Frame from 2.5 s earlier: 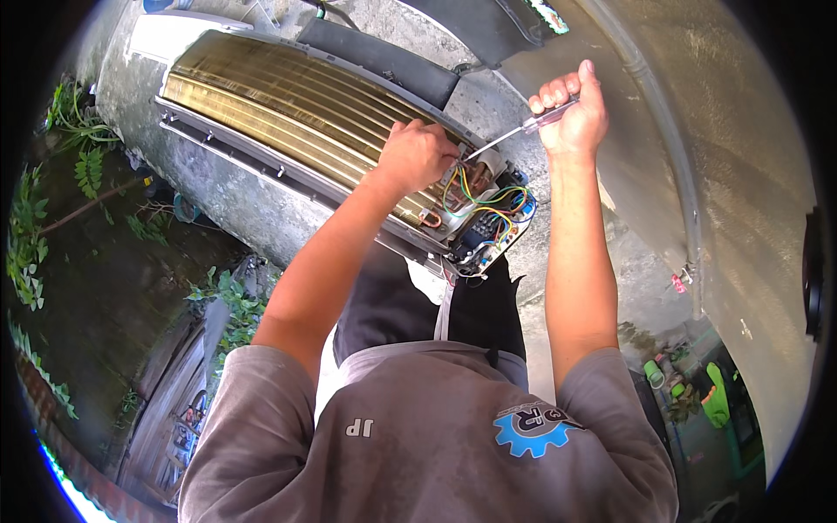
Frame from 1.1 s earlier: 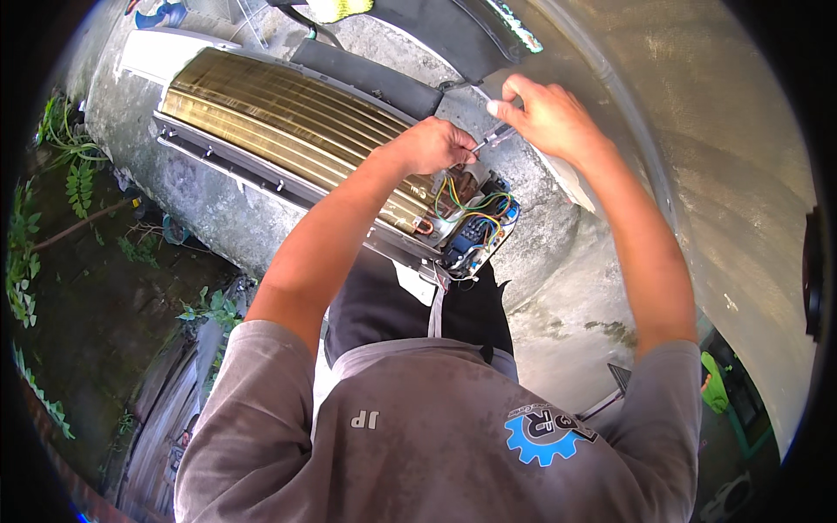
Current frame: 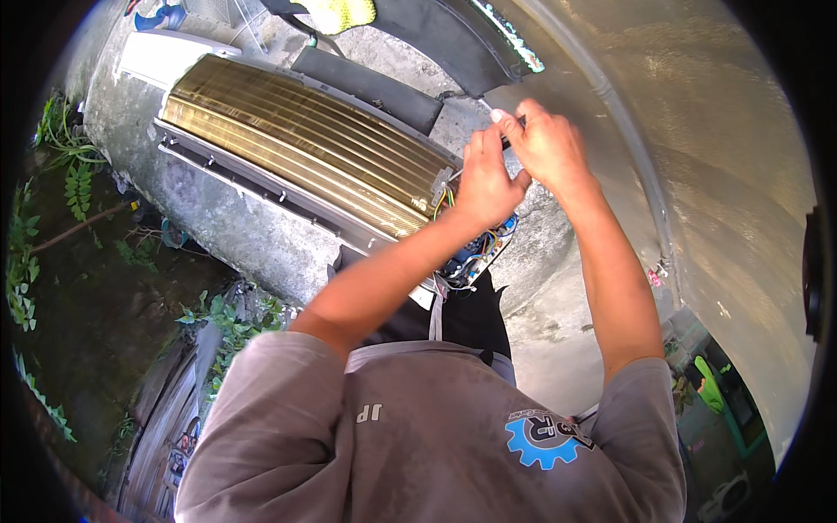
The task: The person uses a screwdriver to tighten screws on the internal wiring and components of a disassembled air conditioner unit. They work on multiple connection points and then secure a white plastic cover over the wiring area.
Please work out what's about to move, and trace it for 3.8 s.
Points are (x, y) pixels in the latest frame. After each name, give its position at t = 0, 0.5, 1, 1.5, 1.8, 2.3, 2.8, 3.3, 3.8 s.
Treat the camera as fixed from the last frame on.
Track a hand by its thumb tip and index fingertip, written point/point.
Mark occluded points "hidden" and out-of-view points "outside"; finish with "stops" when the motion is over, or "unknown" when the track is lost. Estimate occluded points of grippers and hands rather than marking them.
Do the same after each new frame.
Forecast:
screwdriver with dark handle: (489, 148) (492, 146) (498, 146) (497, 143) (500, 138) (499, 158) (503, 157) (496, 156) (501, 164)
left hand: (524, 165)/(505, 131) (523, 166)/(504, 123) (520, 160)/(506, 137) (516, 167)/(516, 150) (516, 148)/(506, 128) (460, 239)/(463, 220) (463, 233)/(462, 224) stops
right hand: (499, 121)/(524, 122) (498, 118)/(517, 116) (503, 125)/(523, 119) (510, 139)/(522, 131) (504, 138)/(517, 119) (512, 141)/(529, 146) (507, 144)/(535, 156) (501, 147)/(520, 144) (514, 169)/(520, 150)

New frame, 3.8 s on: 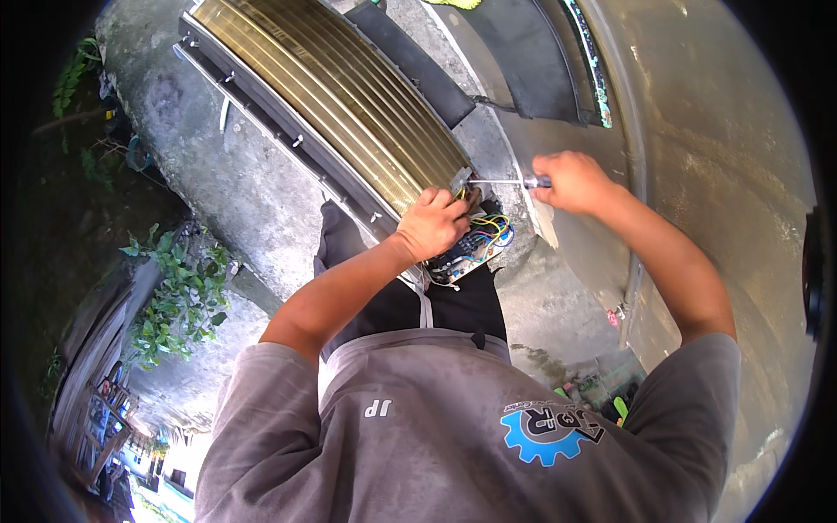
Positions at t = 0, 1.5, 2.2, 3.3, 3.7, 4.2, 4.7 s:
screwdriver with dark handle: (519, 182) (506, 207) (501, 194) (497, 193) (499, 195) (511, 222) (508, 230)
left hand: (460, 231)/(462, 223) (475, 218)/(473, 210) (478, 211)/(469, 204) (475, 212)/(466, 202) (473, 214)/(470, 213) (470, 231)/(470, 215) (471, 237)/(472, 214)
right hand: (530, 190)/(540, 175) (493, 218)/(500, 219) (491, 212)/(499, 211) (488, 214)/(497, 213) (485, 211)/(494, 206) (491, 224)/(497, 219) (495, 228)/(491, 227)

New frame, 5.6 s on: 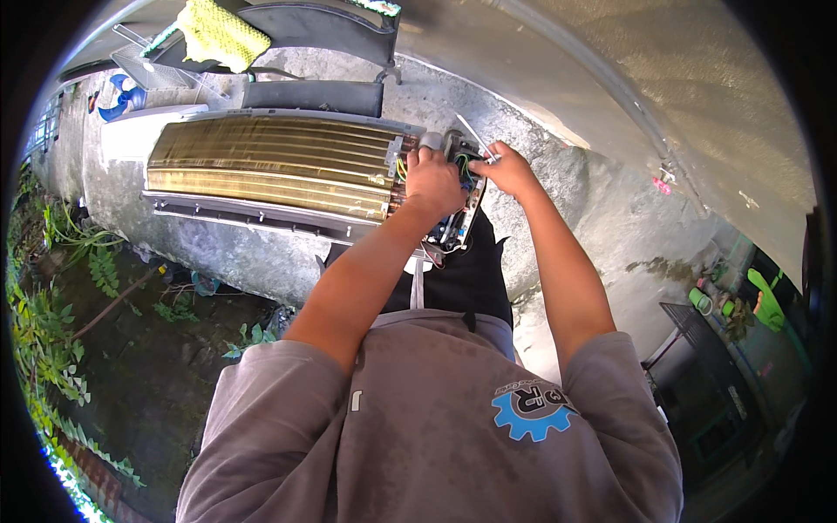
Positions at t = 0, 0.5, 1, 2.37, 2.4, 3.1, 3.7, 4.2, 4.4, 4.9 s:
screwdriver with dark handle: (484, 146) (502, 182) (493, 168) (427, 172) (425, 172) (514, 145) (493, 252) (476, 244) (497, 267) (545, 275)
thin black sensor wire: hidden hidden hidden hidden hidden hidden (455, 240) (450, 232) (482, 240) (529, 265)
left hand: (465, 194)/(447, 173) (457, 201)/(442, 180) (463, 188)/(447, 172) (374, 235)/(369, 234) (379, 242)/(374, 242) (379, 236)/(373, 235) (375, 240)/(372, 228) (366, 248)/(363, 239) (396, 261)/(392, 250) (462, 252)/(457, 242)
right hand: (471, 167)/(488, 153) (477, 184)/(486, 176) (473, 181)/(487, 173) (435, 183)/(444, 174) (428, 191)/(438, 181) (495, 149)/(495, 151) (470, 245)/(476, 233) (462, 231)/(464, 224) (484, 254)/(482, 248) (535, 266)/(523, 261)

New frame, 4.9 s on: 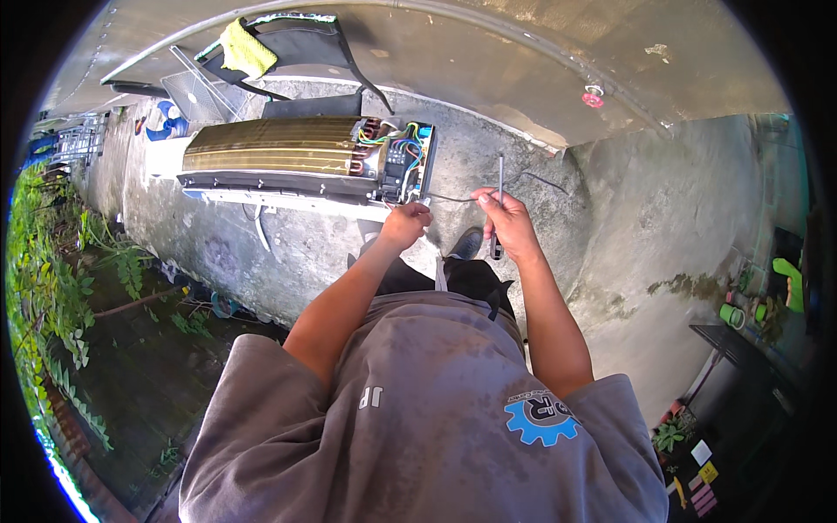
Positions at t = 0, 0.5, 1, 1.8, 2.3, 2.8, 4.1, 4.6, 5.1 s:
screwdriver with dark handle: (498, 208) (507, 196) (518, 203) (452, 253) (490, 200) (434, 158) (456, 120) (459, 152) (457, 146)
thin black sensor wire: (479, 199) (487, 184) (499, 190) (446, 232) (455, 187) (414, 169) (446, 138) (444, 161) (445, 158)
left hand: (430, 219)/(428, 215) (421, 216)/(416, 211) (418, 214)/(414, 218) (408, 205)/(415, 207) (363, 251)/(367, 241) (420, 166)/(426, 151) (304, 121)/(308, 124) (308, 129)/(306, 134) (326, 117)/(314, 120)
right hand: (482, 196)/(473, 198) (492, 180)/(481, 182) (508, 183)/(498, 184) (431, 246)/(428, 239) (467, 201)/(465, 204) (412, 156)/(410, 148) (437, 116)/(442, 126) (446, 141)/(448, 151) (444, 139)/(446, 147)

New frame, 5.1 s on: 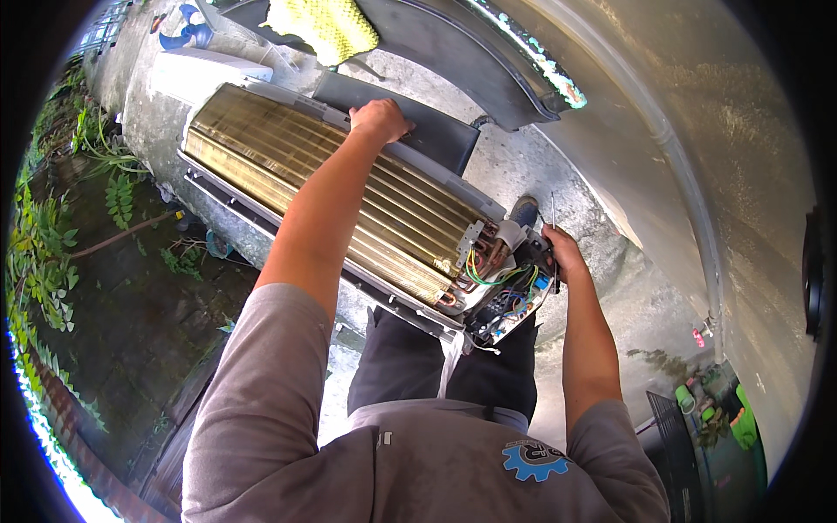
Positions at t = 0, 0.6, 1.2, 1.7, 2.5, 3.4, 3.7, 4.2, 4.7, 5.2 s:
screwdriver with dark handle: (555, 243) (552, 243) (554, 243) (554, 244) (567, 248) stops
thin black sensor wire: (535, 248) (536, 250) (536, 251) (536, 252) (545, 252) (529, 259) stops
left hand: (411, 127)/(390, 119) (393, 125)/(381, 116) (438, 136)/(419, 126) (392, 132)/(387, 121) (453, 167)/(451, 166) (478, 224)/(479, 218) (479, 229)/(482, 223) (479, 225)/(475, 220) (482, 230)/(476, 227) (485, 230)/(470, 207)
right hand: (545, 225)/(541, 235) (543, 225)/(540, 234) (544, 226)/(540, 235) (544, 226)/(541, 235) (557, 232)/(551, 231) (556, 239)/(549, 223) stops

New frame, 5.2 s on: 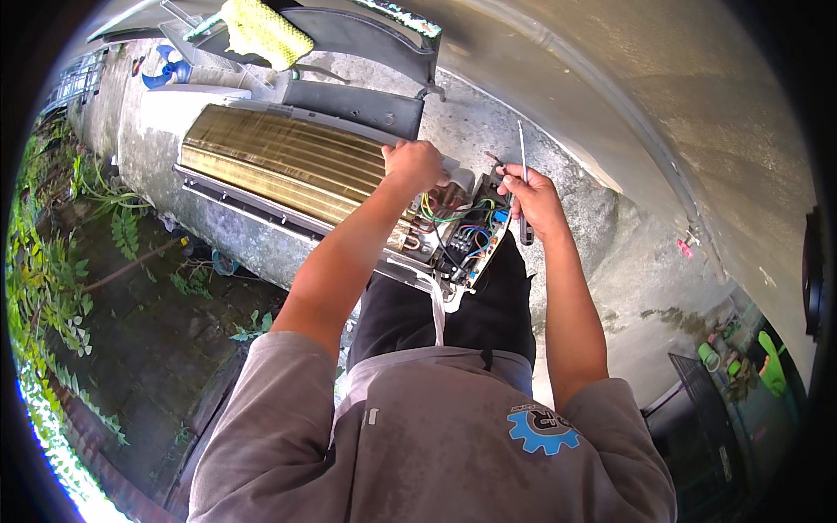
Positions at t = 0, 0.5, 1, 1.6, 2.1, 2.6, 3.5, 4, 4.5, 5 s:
screwdriver with dark handle: (524, 184) (517, 184) (464, 170) (447, 168) (450, 160) (451, 160) (499, 148) (529, 222) (518, 233) (532, 212)
thin black sensor wire: (484, 203) (477, 202) (450, 202) (445, 196) (439, 186) (447, 184) (476, 159) (474, 166) hidden hidden
left hand: (444, 183)/(428, 167) (445, 173)/(437, 168) (435, 181)/(439, 178) (438, 183)/(439, 179) (428, 214)/(428, 210) (427, 214)/(427, 211) (449, 228)/(449, 202) (497, 219)/(505, 203) (469, 193)/(474, 186) (484, 174)/(481, 165)
right hand: (505, 177)/(497, 173) (498, 176)/(490, 179) (458, 183)/(469, 186) (448, 180)/(457, 174) (453, 174)/(460, 171) (457, 171)/(464, 167) (491, 157)/(499, 153) (511, 214)/(503, 207) (503, 217)/(504, 222) (511, 197)/(506, 194)

